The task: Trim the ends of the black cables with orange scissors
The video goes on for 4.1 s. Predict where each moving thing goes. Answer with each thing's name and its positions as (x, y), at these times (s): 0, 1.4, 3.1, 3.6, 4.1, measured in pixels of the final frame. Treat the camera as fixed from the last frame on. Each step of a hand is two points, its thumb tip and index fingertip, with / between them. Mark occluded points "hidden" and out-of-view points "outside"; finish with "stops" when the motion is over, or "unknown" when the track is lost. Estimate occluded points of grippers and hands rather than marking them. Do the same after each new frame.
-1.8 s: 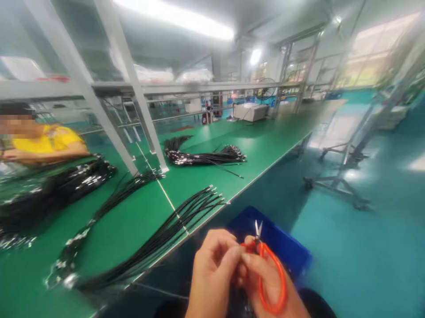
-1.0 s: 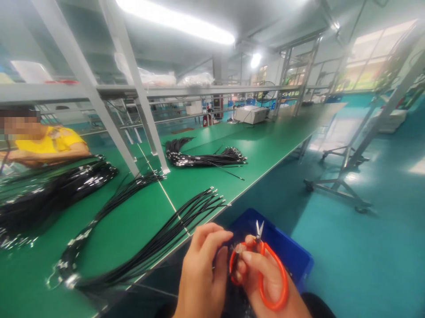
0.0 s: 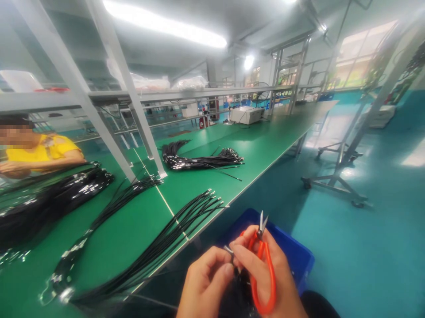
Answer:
orange scissors: (260, 250) (261, 266) hidden (243, 272) hidden
black cable: (232, 254) (235, 260) (225, 249) (226, 247) (227, 251)
left hand: (235, 261)/(234, 271) (236, 264)/(237, 272) (228, 254)/(226, 256) (226, 251)/(227, 252) (226, 252)/(229, 255)
right hand: (234, 241)/(242, 241) (238, 254)/(240, 258) unknown

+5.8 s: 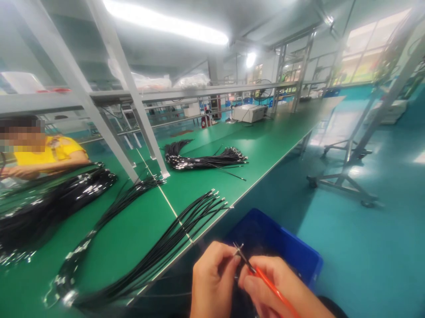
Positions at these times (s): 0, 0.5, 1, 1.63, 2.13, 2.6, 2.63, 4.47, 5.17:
orange scissors: (259, 274) (271, 265) (262, 258) (257, 265) (256, 275) (254, 286) (254, 286) hidden (300, 248)
black cable: (238, 253) (239, 250) (239, 259) (240, 258) (224, 249) (229, 261) (229, 261) (239, 257) hidden
left hand: (235, 255)/(242, 262) (235, 256)/(240, 262) (240, 262)/(240, 274) (238, 262)/(245, 275) (224, 253)/(225, 259) (230, 265)/(230, 270) (231, 265)/(230, 270) (235, 265)/(231, 270) (235, 259)/(235, 262)
right hand: (239, 273)/(245, 288) (248, 273)/(255, 260) (239, 253)/(249, 249) (247, 250)/(248, 244) unknown

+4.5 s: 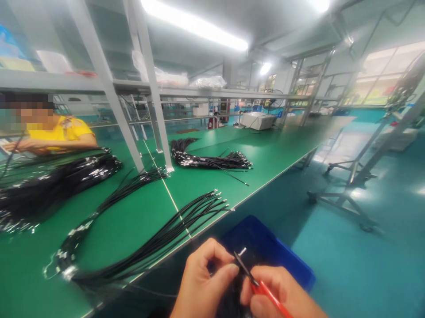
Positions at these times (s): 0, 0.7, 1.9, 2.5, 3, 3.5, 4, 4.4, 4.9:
orange scissors: hidden (300, 258) (275, 268) (268, 263) (269, 267) stops
black cable: hidden hidden (247, 268) (244, 276) (242, 271) (239, 264) stops
left hand: (232, 266)/(228, 270) (230, 261)/(230, 264) (247, 272)/(239, 278) (252, 283)/(236, 287) (247, 280)/(232, 285) (241, 261)/(236, 268) (240, 258)/(236, 267) (240, 259)/(236, 273) (241, 259)/(236, 269)

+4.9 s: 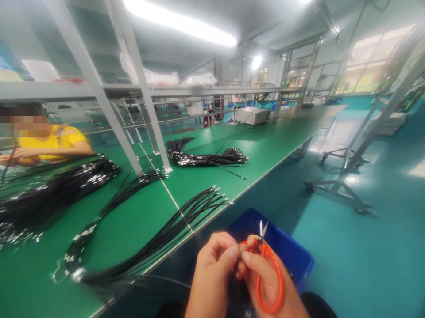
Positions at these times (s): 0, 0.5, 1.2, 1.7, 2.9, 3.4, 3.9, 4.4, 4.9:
orange scissors: (264, 252) (263, 250) (261, 250) (255, 268) (244, 275) (252, 273) (247, 274) (252, 275) (256, 248)
black cable: (240, 252) (239, 253) (235, 253) (234, 252) (229, 246) (226, 242) (230, 246) (232, 241) (240, 251)
left hand: (240, 245)/(236, 255) (224, 250)/(235, 245) (237, 256)/(237, 264) (238, 255)/(234, 266) (230, 248)/(229, 252) (227, 244)/(226, 246) (228, 247)/(230, 253) (230, 244)/(232, 246) (239, 252)/(241, 261)
right hand: (245, 249)/(248, 246) (243, 247)/(247, 240) (242, 247)/(246, 246) (239, 252)/(236, 249) (225, 271)/(229, 282) (226, 272)/(234, 281) (228, 273)/(234, 281) (235, 277)/(242, 275) (239, 240)/(246, 234)

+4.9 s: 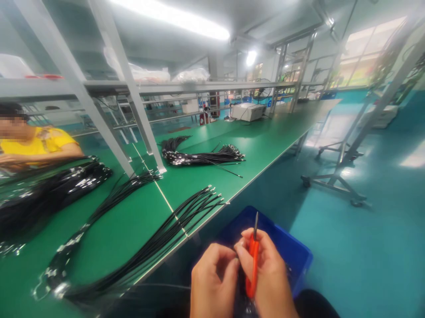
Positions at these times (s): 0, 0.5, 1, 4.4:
orange scissors: (254, 251) (269, 248) (269, 253) (272, 262)
black cable: (237, 255) (239, 255) (244, 259) (252, 267)
left hand: (236, 256)/(238, 266) (233, 260)/(240, 265) (238, 263)/(242, 274) (245, 271)/(250, 272)
right hand: (235, 244)/(243, 237) (251, 245)/(256, 235) (251, 249)/(252, 240) (270, 270)/(257, 266)

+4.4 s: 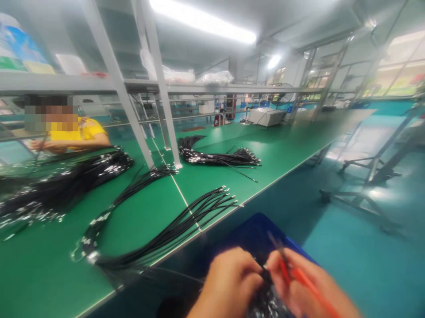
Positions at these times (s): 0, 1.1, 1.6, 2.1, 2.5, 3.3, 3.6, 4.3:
orange scissors: (291, 269) (304, 264) (293, 260) (287, 262) (286, 267) (279, 258) (277, 252) (275, 274)
black cable: hidden (266, 259) (260, 260) (262, 264) (259, 263) (248, 253) (248, 257) (244, 255)
left hand: (256, 275)/(262, 277) (262, 258)/(260, 267) (259, 261)/(259, 273) (266, 259)/(260, 268) (258, 258)/(253, 265) (244, 260)/(249, 268) (247, 260)/(243, 269) (246, 260)/(237, 268)
right hand: (290, 276)/(272, 272) (276, 252)/(280, 243) (273, 254)/(274, 247) (262, 261)/(263, 253) (267, 262)/(267, 259) (261, 249)/(260, 248) (254, 241)/(262, 236) (252, 253)/(256, 246)

